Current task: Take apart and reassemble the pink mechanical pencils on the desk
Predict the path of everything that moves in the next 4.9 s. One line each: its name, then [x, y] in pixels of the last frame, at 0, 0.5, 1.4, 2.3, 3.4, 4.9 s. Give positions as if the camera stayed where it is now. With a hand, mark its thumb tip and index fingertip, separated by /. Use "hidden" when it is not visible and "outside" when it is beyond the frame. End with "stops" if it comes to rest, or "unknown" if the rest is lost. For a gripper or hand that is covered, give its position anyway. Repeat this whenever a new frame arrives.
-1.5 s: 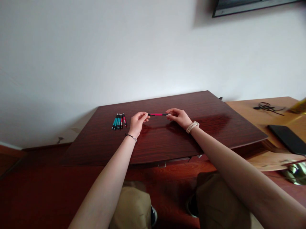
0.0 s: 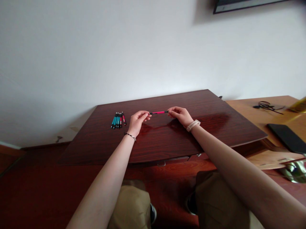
pink mechanical pencil: [159, 113] [159, 113] [160, 112] [176, 113] [176, 110] [178, 112]
left hand: [148, 114]/[148, 113] [148, 114]/[149, 114] [148, 114]/[148, 114] [157, 121]/[156, 121] stops
right hand: [169, 112]/[169, 112] [168, 112]/[169, 113] [169, 111]/[169, 111] [182, 105]/[180, 103] [178, 112]/[175, 109] [176, 119]/[177, 111]

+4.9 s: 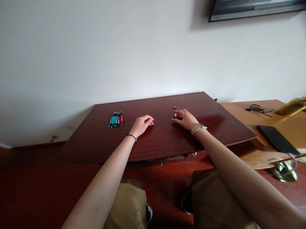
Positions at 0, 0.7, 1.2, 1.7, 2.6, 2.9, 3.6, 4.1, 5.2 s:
left hand: [152, 120]/[154, 122] [152, 120]/[153, 122] [152, 120]/[153, 122] [152, 120]/[153, 122] [152, 120]/[154, 122] [152, 121]/[154, 122] [149, 128]/[152, 129] [119, 125]/[117, 126] [119, 126]/[117, 128]
right hand: [173, 119]/[173, 112] [179, 118]/[178, 115] [182, 116]/[182, 116] [183, 120]/[182, 113] [179, 119]/[179, 115] [179, 119]/[179, 115] [179, 127]/[180, 127] stops

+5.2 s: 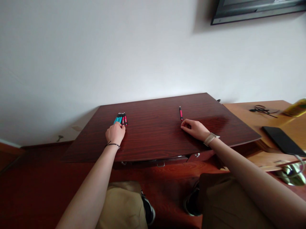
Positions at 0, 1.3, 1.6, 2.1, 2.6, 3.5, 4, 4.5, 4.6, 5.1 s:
pink mechanical pencil: [126, 119] [126, 119] [126, 119] [126, 118] [135, 113] [158, 123] stops
left hand: [123, 126]/[122, 128] [125, 123]/[121, 125] [124, 123]/[120, 125] [124, 123]/[120, 125] [131, 120]/[129, 122] [151, 125]/[151, 122] [152, 124]/[151, 126] [149, 124]/[149, 123] stops
right hand: [182, 128]/[183, 128] [182, 127]/[183, 128] [182, 127]/[183, 128] [182, 127]/[183, 128] [182, 127]/[182, 127] [167, 123]/[167, 123] stops

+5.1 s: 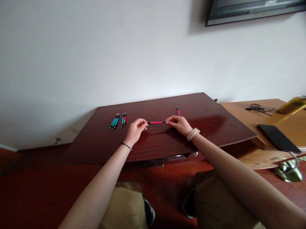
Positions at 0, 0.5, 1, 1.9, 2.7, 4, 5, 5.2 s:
left hand: [147, 124]/[146, 124] [147, 124]/[146, 125] [147, 123]/[147, 125] [148, 124]/[148, 125] [149, 125]/[148, 125] [148, 123]/[148, 130] [151, 125]/[150, 127] [148, 123]/[148, 129]

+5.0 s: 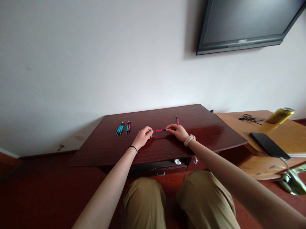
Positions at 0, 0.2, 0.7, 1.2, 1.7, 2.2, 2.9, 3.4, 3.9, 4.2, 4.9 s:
pink mechanical pencil: [160, 130] [159, 131] [159, 130] [158, 132] [158, 133] [158, 132] [152, 129] [153, 130] [152, 126] [155, 120] [154, 120]
left hand: [153, 131]/[152, 133] [151, 129]/[150, 135] [152, 132]/[153, 132] [153, 132]/[153, 133] [152, 132]/[154, 133] [153, 133]/[154, 134] [149, 130]/[150, 130] [149, 130]/[150, 131] [148, 127]/[149, 127] [151, 120]/[152, 121] [150, 119]/[151, 120]
right hand: [167, 131]/[167, 131] [167, 130]/[166, 130] [167, 130]/[167, 130] [165, 133]/[163, 131] [165, 132]/[162, 133] [164, 134]/[163, 134] [169, 129]/[168, 129] [170, 129]/[170, 130] [163, 125]/[161, 122] [161, 117]/[156, 119] [162, 115]/[156, 118]

